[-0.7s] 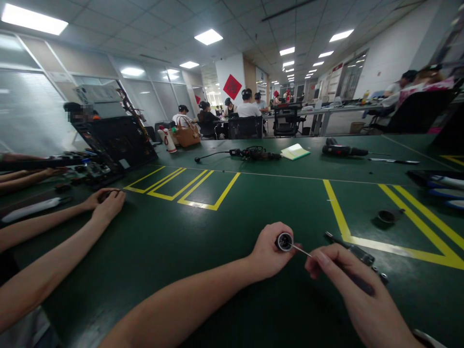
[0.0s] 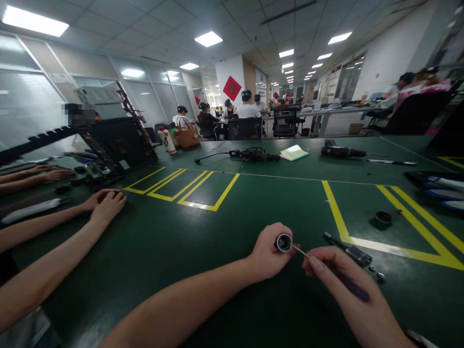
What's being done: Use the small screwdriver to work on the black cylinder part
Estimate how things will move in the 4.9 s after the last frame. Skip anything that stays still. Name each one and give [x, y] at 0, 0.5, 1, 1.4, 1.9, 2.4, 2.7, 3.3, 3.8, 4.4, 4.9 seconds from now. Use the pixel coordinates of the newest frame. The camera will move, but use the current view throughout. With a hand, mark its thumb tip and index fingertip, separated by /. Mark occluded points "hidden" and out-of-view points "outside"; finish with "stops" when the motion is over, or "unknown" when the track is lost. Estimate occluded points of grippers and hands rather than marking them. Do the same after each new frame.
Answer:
small purple-handled screwdriver: [330, 271] [321, 255] [325, 264] [325, 257] [328, 262] [330, 264] [323, 264] [322, 265] [322, 266] [323, 266] [326, 266]
left hand: [300, 250]/[290, 245] [301, 252]/[290, 247] [293, 250]/[289, 245] [290, 256]/[290, 242] [292, 260]/[292, 243] [290, 257]/[291, 245] [291, 258]/[291, 246] [292, 260]/[293, 248] stops
right hand: [311, 261]/[307, 269] [322, 244]/[316, 256] [309, 254]/[308, 268] [311, 248]/[310, 263] [312, 251]/[313, 269] [313, 250]/[319, 273] [309, 255]/[309, 270] [306, 257]/[307, 271] [306, 258]/[306, 272] [308, 257]/[307, 271] [309, 255]/[310, 272]

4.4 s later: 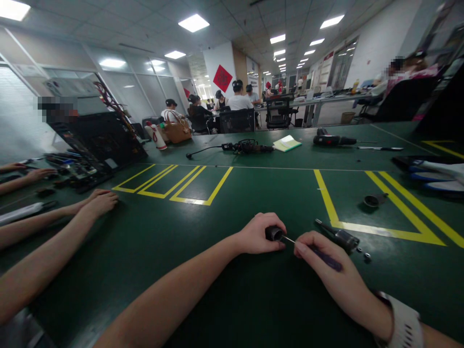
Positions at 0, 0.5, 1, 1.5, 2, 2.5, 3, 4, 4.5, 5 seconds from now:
black cylinder part: [273, 233] [273, 233] [275, 235] [272, 229] [272, 228] [271, 230] [274, 234] [277, 239] [272, 229] [264, 214]
small purple-handled screwdriver: [312, 251] [315, 252] [314, 250] [312, 247] [306, 234] [319, 241] [317, 244] [316, 249] [324, 248] [303, 246]
left hand: [285, 249]/[285, 236] [285, 250]/[285, 236] [286, 250]/[285, 237] [286, 243]/[281, 231] [283, 239]/[281, 227] [278, 241]/[280, 233] [279, 246]/[282, 238] [276, 245]/[283, 241] [273, 238]/[281, 226] [265, 220]/[269, 211]
right hand: [298, 244]/[297, 258] [299, 242]/[300, 258] [298, 243]/[299, 258] [298, 239]/[296, 251] [306, 226]/[303, 232] [304, 230]/[307, 242] [307, 231]/[309, 247] [299, 240]/[300, 256] [311, 240]/[309, 248] [293, 246]/[285, 243]

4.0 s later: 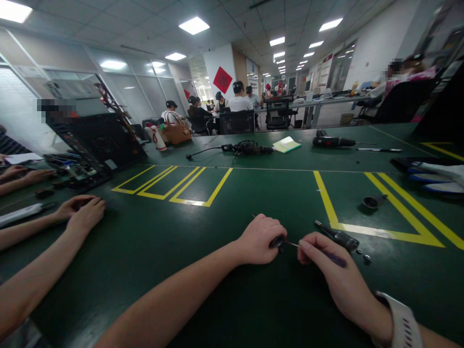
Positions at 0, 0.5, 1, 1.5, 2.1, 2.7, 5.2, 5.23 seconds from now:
black cylinder part: [277, 241] [272, 231] [264, 215] [277, 233] [277, 243] [260, 251] hidden hidden
small purple-handled screwdriver: [315, 251] [324, 250] [303, 248] [297, 250] [294, 246] [294, 246] [443, 313] [444, 311]
dark metal shaft assembly: [340, 237] [340, 237] [340, 237] [340, 237] [340, 237] [340, 237] [413, 282] [414, 281]
left hand: [276, 247]/[283, 243] [273, 239]/[281, 228] [265, 221]/[268, 213] [271, 234]/[283, 230] [268, 241]/[286, 232] [259, 219]/[268, 213] [297, 260]/[307, 259] [299, 260]/[308, 258]
right hand: [299, 242]/[300, 258] [311, 242]/[309, 250] [293, 248]/[285, 244] [285, 255]/[283, 244] [282, 250]/[281, 243] [286, 249]/[280, 245] [424, 320]/[406, 300] [424, 318]/[407, 299]

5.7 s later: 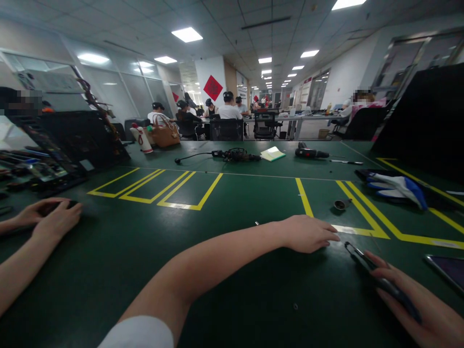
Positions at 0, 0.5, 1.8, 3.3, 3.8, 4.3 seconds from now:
black cylinder part: hidden hidden [256, 230] [264, 250] [264, 251] [259, 244]
small purple-handled screwdriver: [392, 290] [377, 313] [315, 250] [312, 290] [312, 294] [319, 263]
left hand: [327, 245]/[340, 240] [277, 256]/[291, 243] [261, 240]/[256, 218] [267, 257]/[269, 238] [267, 257]/[270, 239] [263, 250]/[261, 232]
right hand: [377, 296]/[368, 276] [343, 318]/[333, 287] [302, 243]/[297, 256] [295, 292]/[281, 273] [295, 297]/[281, 278] [305, 260]/[298, 270]

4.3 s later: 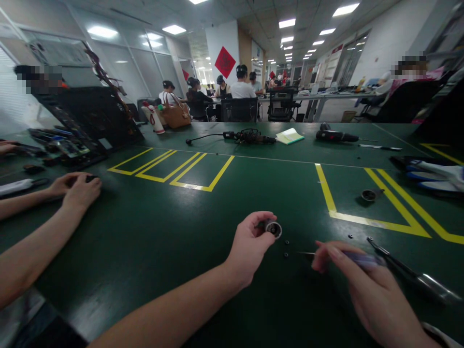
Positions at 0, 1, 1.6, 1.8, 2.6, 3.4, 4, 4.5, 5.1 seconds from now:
black cylinder part: [272, 229] [278, 231] [278, 240] [279, 240] [272, 228] [276, 229] [281, 242] [279, 243] [264, 206]
small purple-handled screwdriver: [344, 257] [345, 259] [338, 288] [335, 291] [331, 248] [334, 249] [335, 277] [336, 288] [341, 265]
left hand: [276, 236]/[275, 218] [280, 237]/[281, 220] [283, 239]/[283, 229] [284, 239]/[283, 230] [277, 236]/[273, 218] [278, 236]/[277, 217] [282, 240]/[287, 227] [281, 239]/[289, 232] [270, 216]/[267, 202]
right hand: [327, 252]/[316, 261] [330, 255]/[314, 252] [314, 285]/[300, 264] [315, 288]/[298, 267] [319, 240]/[309, 246] [328, 240]/[315, 249] [316, 277]/[302, 262] [316, 282]/[301, 266] [323, 261]/[309, 261]

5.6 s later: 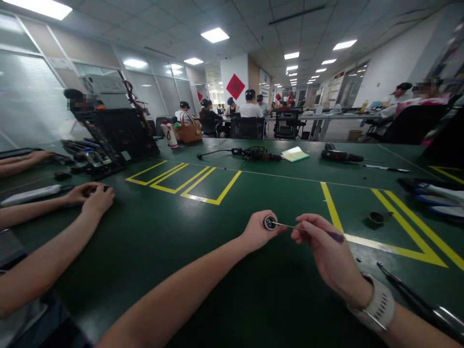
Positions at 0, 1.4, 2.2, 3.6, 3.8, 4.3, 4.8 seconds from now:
black cylinder part: [270, 222] [273, 231] stops
small purple-handled screwdriver: [308, 230] [304, 238] [309, 240] [313, 244] [309, 240] stops
left hand: [289, 230]/[277, 226] [284, 232]/[276, 235] stops
right hand: [302, 220]/[298, 222] [300, 234]/[301, 240] [298, 235]/[299, 243] [299, 238]/[300, 247] [300, 237]/[301, 245] [300, 235]/[300, 244] [302, 235]/[304, 243]

